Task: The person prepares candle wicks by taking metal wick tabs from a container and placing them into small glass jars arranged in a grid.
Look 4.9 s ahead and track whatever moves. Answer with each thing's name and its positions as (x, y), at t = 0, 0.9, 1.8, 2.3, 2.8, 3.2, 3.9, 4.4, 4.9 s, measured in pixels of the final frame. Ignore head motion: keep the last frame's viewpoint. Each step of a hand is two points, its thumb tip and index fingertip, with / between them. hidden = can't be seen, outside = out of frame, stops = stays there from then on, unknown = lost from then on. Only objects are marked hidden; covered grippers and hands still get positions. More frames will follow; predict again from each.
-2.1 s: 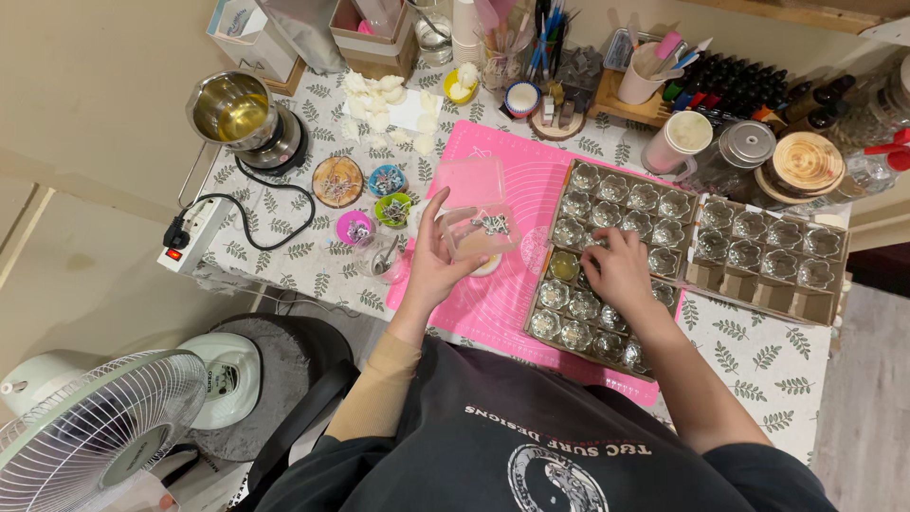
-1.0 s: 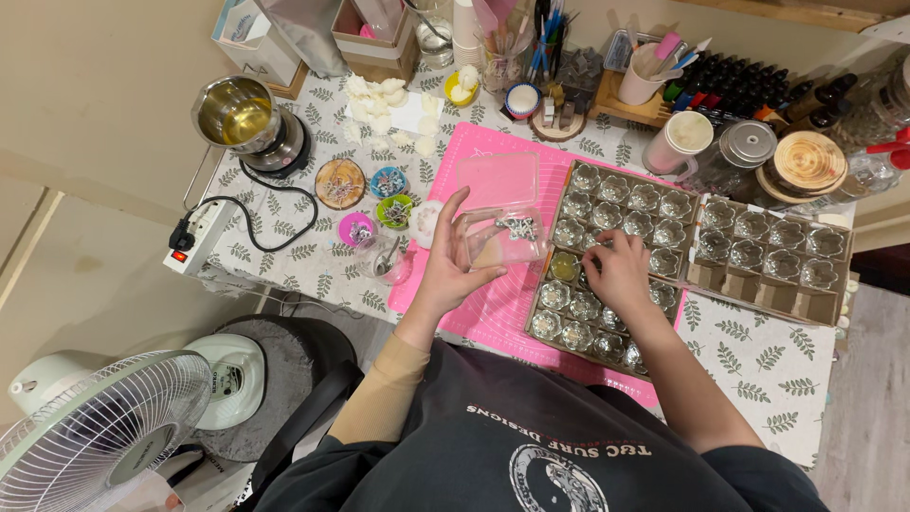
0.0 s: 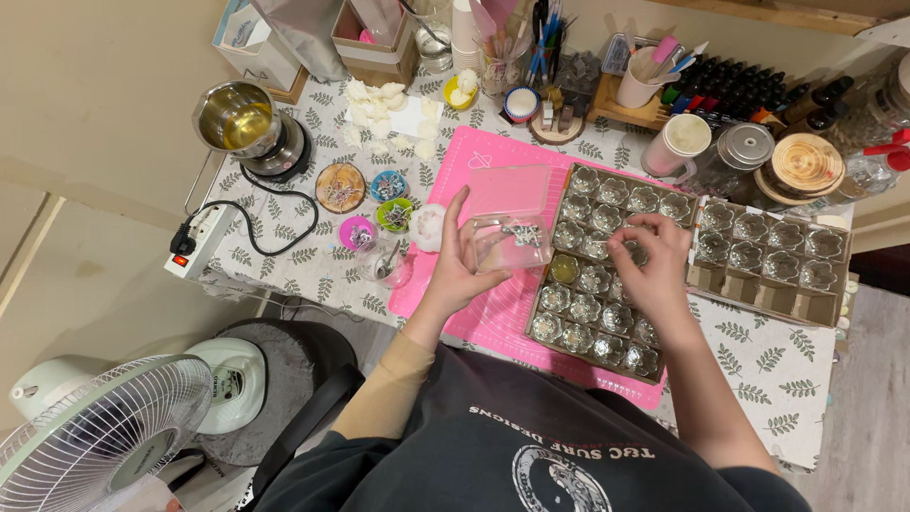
clear plastic hinged box: (508, 242) (530, 248) (538, 252) (539, 252) (540, 253) (541, 254) (542, 254) (542, 254) (531, 247)
left hand: (510, 274)/(463, 186) (531, 285)/(492, 192) (537, 290)/(498, 195) (539, 292)/(499, 196) (542, 290)/(505, 196) (543, 293)/(508, 198) (543, 290)/(502, 194) (542, 289)/(501, 195) (531, 285)/(491, 197)
right hand: (611, 246)/(615, 241) (566, 260)/(566, 248) (559, 263)/(560, 249) (573, 243)/(573, 231) (555, 249)/(561, 234) (560, 245)/(562, 235) (580, 246)/(586, 234) (589, 250)/(595, 238) (602, 248)/(609, 238)

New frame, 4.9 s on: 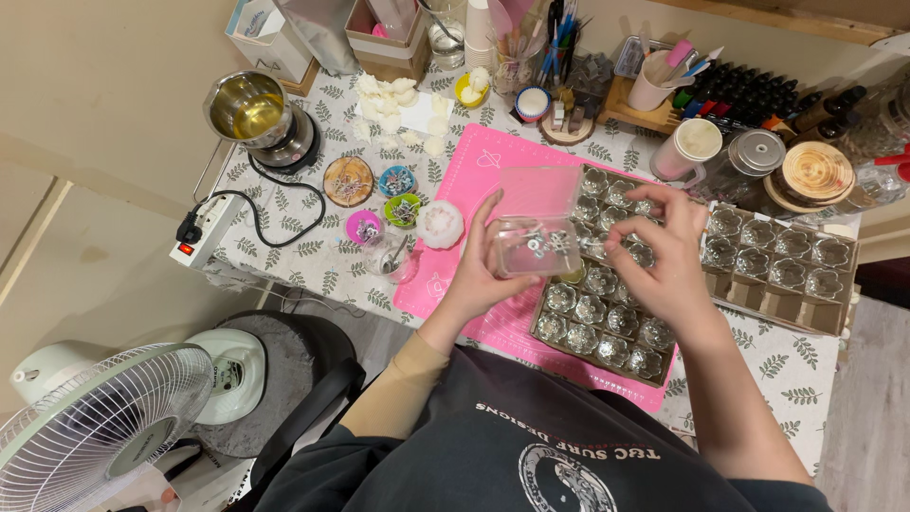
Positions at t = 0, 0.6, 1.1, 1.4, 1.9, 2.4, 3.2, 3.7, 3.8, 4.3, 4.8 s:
clear plastic hinged box: (536, 246) (524, 244) (539, 250) (537, 250) (538, 250) (537, 250) (540, 250) (533, 247) (530, 245) (530, 242) (526, 228)
small wick with metal tab: hidden hidden hidden hidden hidden hidden (579, 245) (600, 242) (606, 242) (571, 240) (550, 238)
left hand: (536, 284)/(497, 194) (523, 283)/(485, 190) (534, 290)/(501, 191) (534, 289)/(505, 192) (538, 290)/(508, 192) (539, 290)/(507, 191) (538, 289)/(504, 190) (528, 283)/(497, 189) (525, 281)/(494, 188) (523, 274)/(496, 185) (524, 259)/(499, 170)
right hand: (608, 248)/(615, 239) (616, 246)/(622, 238) (585, 253)/(580, 239) (578, 256)/(564, 232) (579, 264)/(565, 240) (575, 262)/(572, 238) (591, 250)/(591, 235) (612, 247)/(616, 237) (615, 245)/(622, 236) (586, 244)/(588, 231) (568, 246)/(567, 231)

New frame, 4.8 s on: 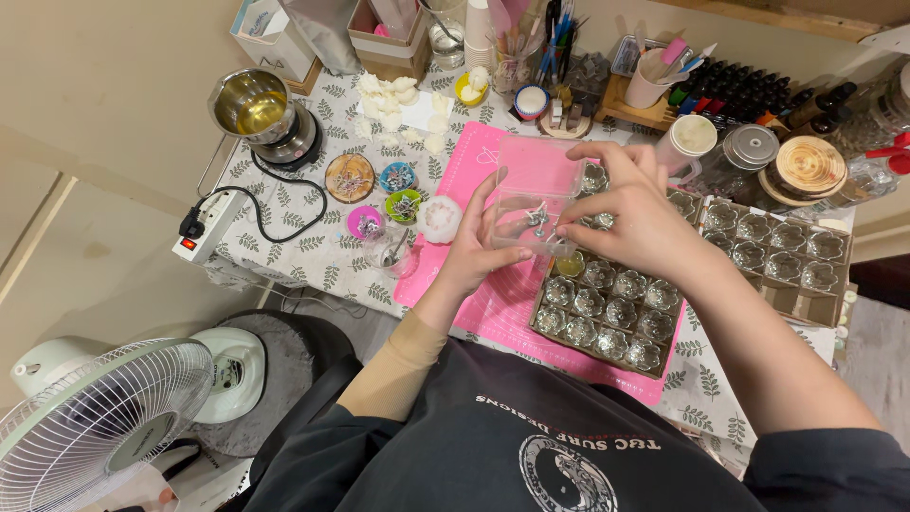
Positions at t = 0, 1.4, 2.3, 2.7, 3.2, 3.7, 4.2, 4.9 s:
clear plastic hinged box: (529, 223) (525, 216) (494, 223) (517, 190) (509, 194) stops
small wick with metal tab: (552, 235) (576, 217) (584, 251) (595, 247) (608, 213) (601, 217) (609, 237) (609, 234)
left hand: (526, 255)/(502, 169) (515, 248)/(489, 166) (501, 247)/(472, 202) (520, 215)/(500, 168) (517, 217)/(476, 158) (593, 216)/(592, 201) (601, 238)/(605, 233) (602, 234)/(599, 226)
right hand: (570, 243)/(568, 228) (590, 219)/(594, 207) (591, 252)/(595, 247) (603, 250)/(604, 246) (614, 215)/(616, 212) (611, 216)/(615, 212) (621, 235)/(611, 229) (614, 238)/(622, 226)

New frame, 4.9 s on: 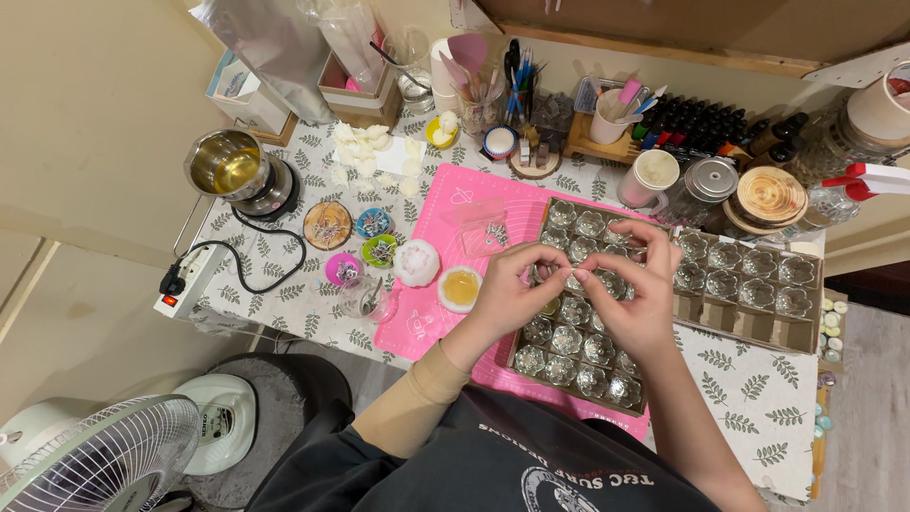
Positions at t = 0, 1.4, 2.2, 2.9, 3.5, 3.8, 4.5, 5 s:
left hand: (567, 274)/(564, 266) (479, 275)/(476, 256) (470, 277)/(468, 256) (471, 277)/(468, 257) (479, 280)/(477, 259) (480, 278)/(477, 258) (377, 262)/(365, 237) (289, 223)/(284, 203)
right hand: (579, 277)/(585, 265) (552, 296)/(553, 291) (553, 298)/(553, 293) (553, 300)/(553, 296) (578, 279)/(579, 273) (585, 278)/(589, 274) (520, 253)/(516, 223) (509, 207)/(499, 200)

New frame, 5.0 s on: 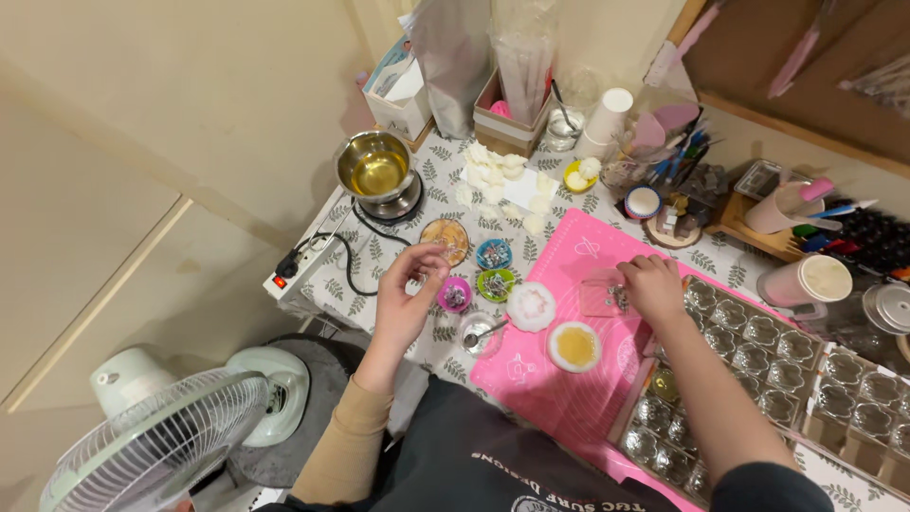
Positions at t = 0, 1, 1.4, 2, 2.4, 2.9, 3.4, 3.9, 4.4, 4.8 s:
clear plastic hinged box: (606, 297) (598, 264) (610, 256) stops
small clear glass beaker: (478, 334) (475, 314) (474, 313) (440, 287) (431, 275) (423, 260) stops
long metal spoon: (488, 333) (488, 333) (486, 311) (444, 282) (432, 267) (448, 268) (455, 256) (436, 185) (387, 157) (382, 138)
steel wax melting pot: (374, 166) (374, 166) (374, 166) (374, 166) (374, 166) (374, 166) (360, 135) stops
left hand: (445, 272)/(444, 249) (492, 348)/(459, 286) (485, 333)/(463, 284) (436, 304)/(424, 253) (424, 287)/(412, 239) (370, 236)/(350, 203) (332, 175)/(356, 205) (339, 175)/(352, 203) stops
right hand: (630, 279)/(620, 268) (606, 282)/(601, 262) (504, 305)/(509, 287) (450, 277)/(463, 283) (440, 270)/(450, 277) (466, 274)/(463, 285) (475, 265)/(469, 279) (456, 197)/(454, 206) (396, 154)/(407, 154) (394, 141)/(406, 145)

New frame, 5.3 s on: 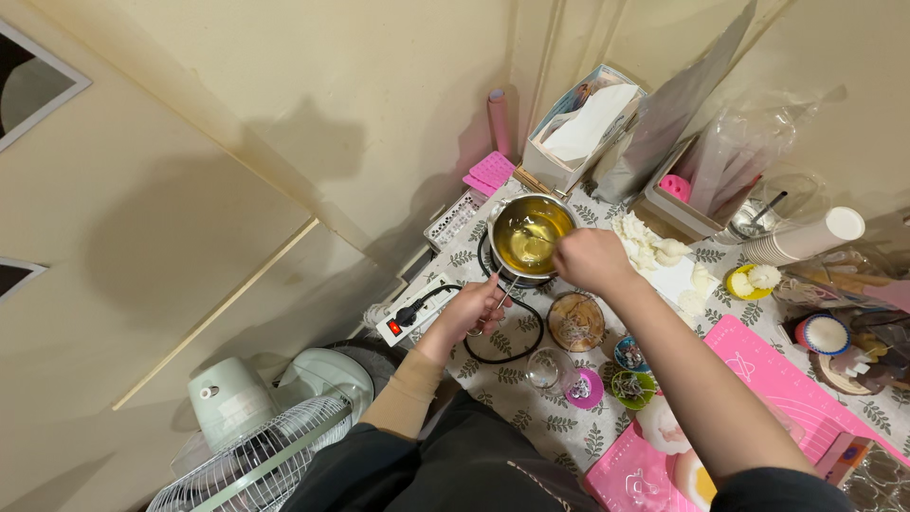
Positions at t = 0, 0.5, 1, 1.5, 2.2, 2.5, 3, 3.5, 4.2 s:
long metal spoon: (542, 239) (531, 254) (545, 264) (556, 251) (576, 242) (578, 249) (574, 265) (578, 292) (586, 368)
steel wax melting pot: (533, 236) (533, 237) (532, 237) (532, 237) (531, 235) (528, 236) (521, 242) (516, 274) (487, 344)
left hand: (494, 271)/(505, 305) (494, 277)/(510, 307) (493, 277)/(508, 307) (493, 280)/(508, 308) (494, 277)/(504, 307) (493, 280)/(503, 309) (486, 289)/(496, 320) (482, 330)/(494, 360) (454, 399)/(468, 430)
right hand: (559, 254)/(573, 262) (550, 266)/(561, 273) (563, 274)/(574, 280) (574, 263)/(588, 269) (601, 265)/(615, 275) (603, 271)/(615, 282) (598, 285)/(601, 290) (620, 314)/(612, 331) (630, 388)/(622, 404)

